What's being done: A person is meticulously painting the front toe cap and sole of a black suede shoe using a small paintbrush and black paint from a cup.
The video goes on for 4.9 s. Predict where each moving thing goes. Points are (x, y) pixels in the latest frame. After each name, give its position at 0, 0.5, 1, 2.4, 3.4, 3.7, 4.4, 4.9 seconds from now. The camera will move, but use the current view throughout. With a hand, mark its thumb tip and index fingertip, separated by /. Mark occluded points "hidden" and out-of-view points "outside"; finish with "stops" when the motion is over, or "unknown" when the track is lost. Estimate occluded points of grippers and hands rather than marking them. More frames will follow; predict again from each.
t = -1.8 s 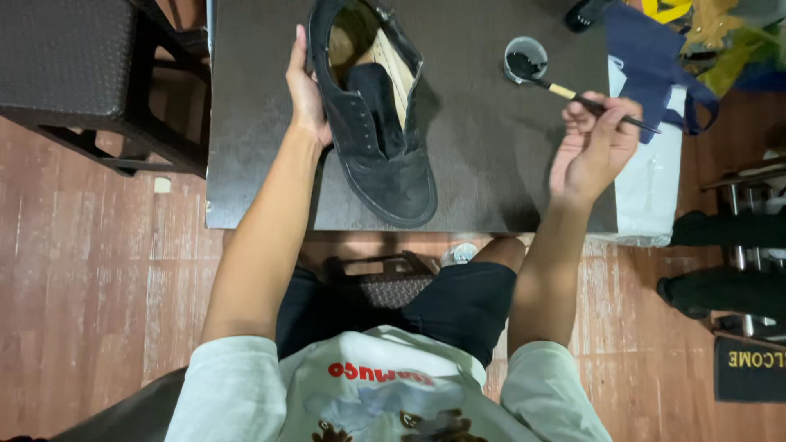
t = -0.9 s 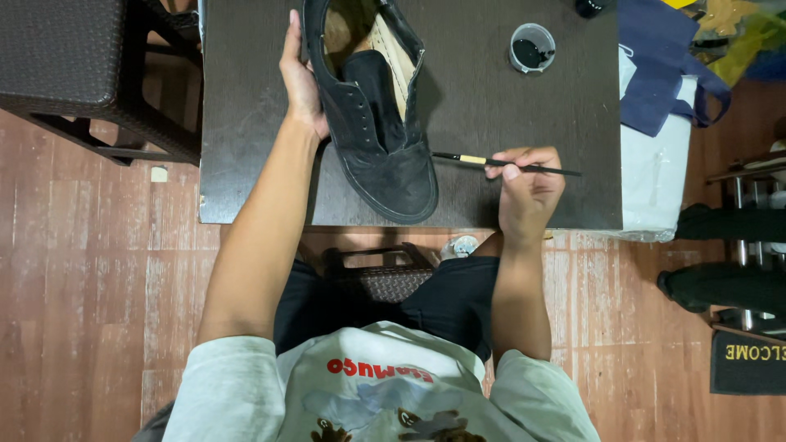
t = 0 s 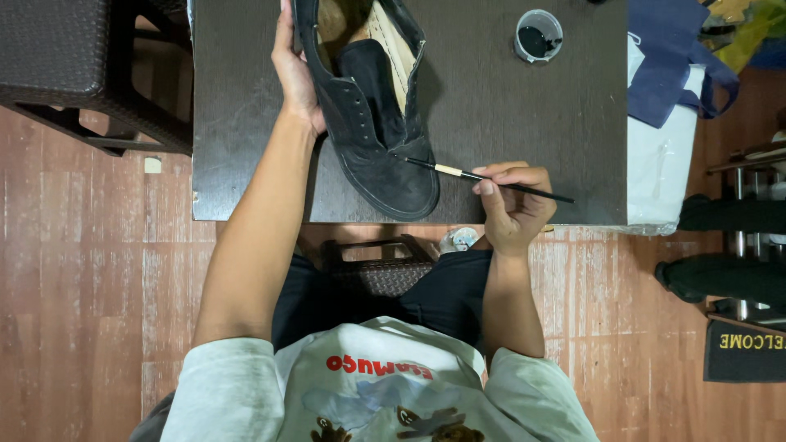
small black paintbrush with cream band: (483, 178) (487, 176) (496, 175) (481, 180) (501, 183) (513, 175) (512, 163) (553, 167)
left hand: (287, 4)/outside (287, 5)/outside (288, 4)/(331, 0) (287, 7)/outside (286, 4)/outside (285, 9)/outside (281, 6)/(338, 10) (280, 37)/(335, 16)
right hand: (486, 180)/(498, 181) (490, 177)/(503, 179) (504, 177)/(519, 173) (469, 177)/(485, 176) (491, 170)/(505, 176) (514, 165)/(524, 167) (491, 187)/(510, 146) (454, 230)/(543, 147)

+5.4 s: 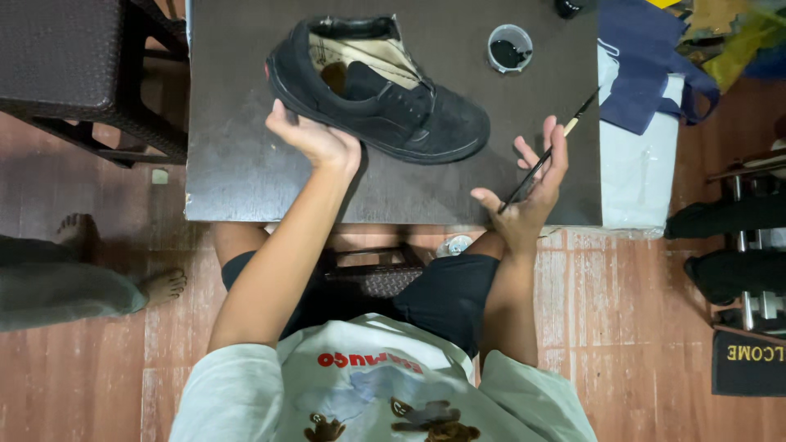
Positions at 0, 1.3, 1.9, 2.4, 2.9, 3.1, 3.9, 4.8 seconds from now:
black suede shoe without laces: (375, 96) (405, 113) (400, 105) (393, 98) stops
small black paintbrush with cream band: (550, 149) (663, 36) (585, 42) (564, 56) (547, 52) (547, 52) (512, 124) (545, 38)
left hand: (266, 92)/(292, 64) (342, 161)/(311, 97) (345, 152)/(313, 88) (334, 144)/(305, 78) (334, 144)/(306, 81) (338, 139)/(316, 97) (319, 140)/(262, 70) (324, 135)/(296, 71)
right hand: (466, 190)/(566, 127) (604, 77)/(597, 56) (553, 62)/(552, 47) (534, 84)/(575, 43) (543, 110)/(591, 56) (541, 111)/(589, 61) (495, 148)/(505, 144) (536, 111)/(543, 107)

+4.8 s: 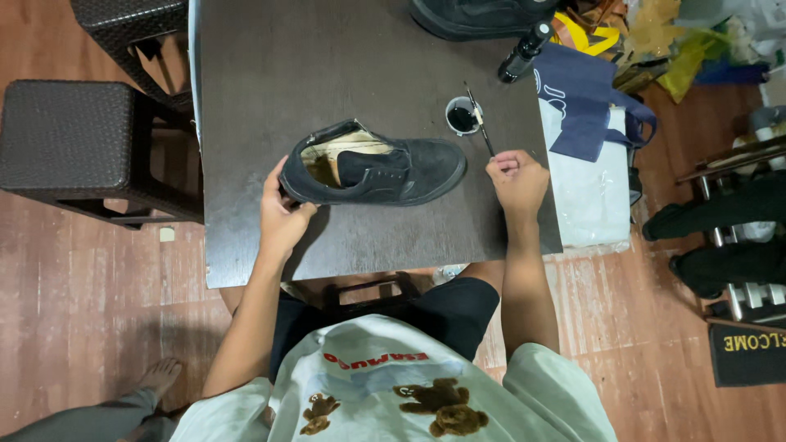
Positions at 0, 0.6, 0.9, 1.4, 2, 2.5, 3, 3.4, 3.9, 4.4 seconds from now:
black suede shoe without laces: (371, 168) (370, 171) (372, 169) (368, 144) (358, 124) (330, 141) (332, 134) (315, 138) (318, 141) (320, 143)
small black paintbrush with cream band: (481, 125) (492, 130) (490, 132) (576, 152) (578, 190) (535, 197) (489, 182) (449, 186) (420, 181) (421, 191)
left hand: (314, 207)/(286, 159) (314, 209)/(283, 162) (325, 215)/(295, 162) (330, 181)/(310, 146) (276, 140)/(296, 115) (244, 143)/(282, 118) (267, 89)/(304, 82) (247, 101)/(277, 74) (253, 101)/(284, 75) (255, 104)/(286, 77)
right hand: (493, 165)/(498, 161) (492, 160)/(500, 155) (492, 154)/(496, 155) (557, 175)/(558, 160) (572, 212)/(563, 195) (527, 206)/(543, 217) (483, 189)/(497, 195) (442, 194)/(452, 191) (406, 185)/(414, 182) (403, 195)/(413, 192)

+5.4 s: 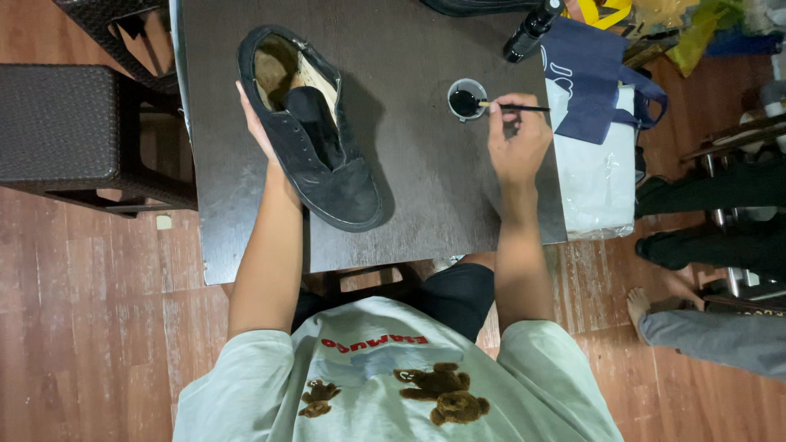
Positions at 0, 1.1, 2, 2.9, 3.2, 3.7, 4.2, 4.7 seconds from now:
small black paintbrush with cream band: (507, 107) (441, 178) (425, 177) (409, 192) (408, 195) (414, 198) (417, 194) (410, 194)
right hand: (497, 103)/(499, 104) (431, 175)/(442, 177) (406, 176)/(415, 174) (392, 190)/(400, 189) stops

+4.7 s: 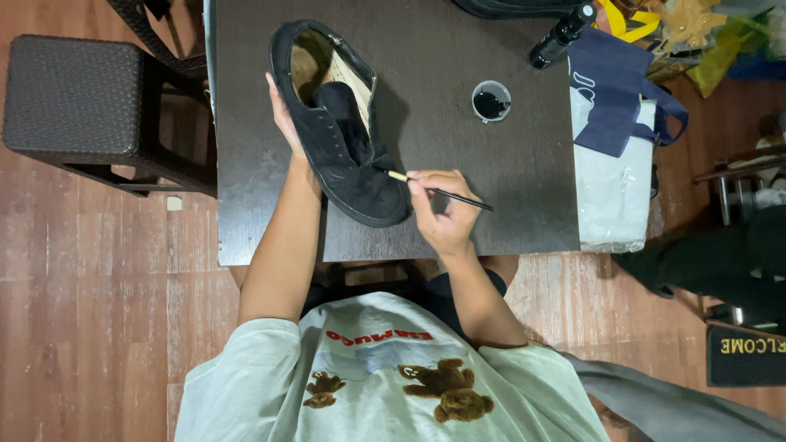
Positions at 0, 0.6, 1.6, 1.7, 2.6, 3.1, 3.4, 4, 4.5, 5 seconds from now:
black suede shoe without laces: (338, 123) (337, 123) (335, 123) (334, 125) (335, 110) (324, 87) (325, 70) (338, 82) (335, 89) (341, 89)
small black paintbrush with cream band: (432, 188) (433, 193) (441, 178) (450, 175) (550, 128) (542, 121) (548, 126) (537, 125) (530, 123) (537, 122)
left hand: (271, 82)/(294, 55) (270, 80)/(299, 53) (267, 81)/(300, 54) (270, 83)/(293, 56) (273, 60)/(304, 35) (289, 53)/(319, 42) (291, 67)/(319, 57) (312, 71)/(339, 63) (296, 89)/(351, 68) (297, 79)/(356, 57)
right hand: (414, 180)/(422, 183) (411, 188)/(420, 188) (421, 173)/(427, 171) (436, 171)/(443, 172) (541, 121)/(545, 119) (529, 110)/(531, 113) (538, 115)/(538, 117) (526, 113)/(531, 119) (516, 113)/(520, 118) (523, 112)/(526, 115)

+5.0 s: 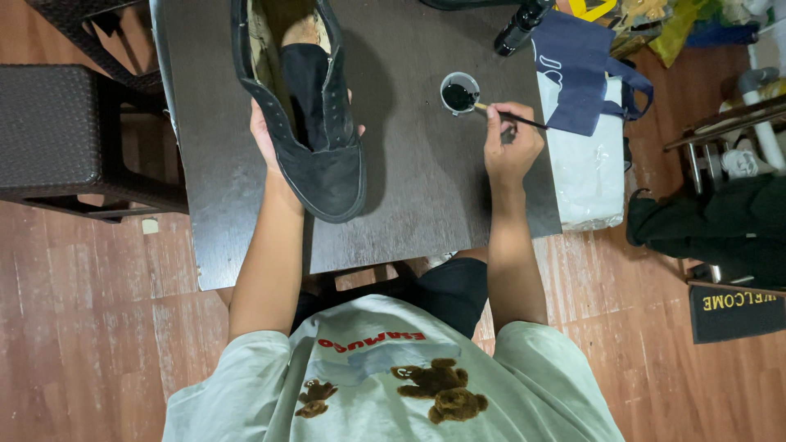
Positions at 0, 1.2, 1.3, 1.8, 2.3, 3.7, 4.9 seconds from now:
black suede shoe without laces: (306, 101) (316, 107) (317, 107) stops
small black paintbrush with cream band: (506, 115) (461, 182) (448, 188) (433, 199) (430, 200) (422, 211) (418, 210)
left hand: (258, 95)/(318, 67) (268, 80)/(307, 68) (270, 80)/(304, 71) (272, 83)/(293, 80) stops
right hand: (492, 106)/(495, 109) (454, 179)/(463, 179) (438, 188)/(449, 186) (420, 197)/(430, 196) (412, 197)/(422, 198) (403, 206)/(411, 209) (396, 204)/(401, 208)

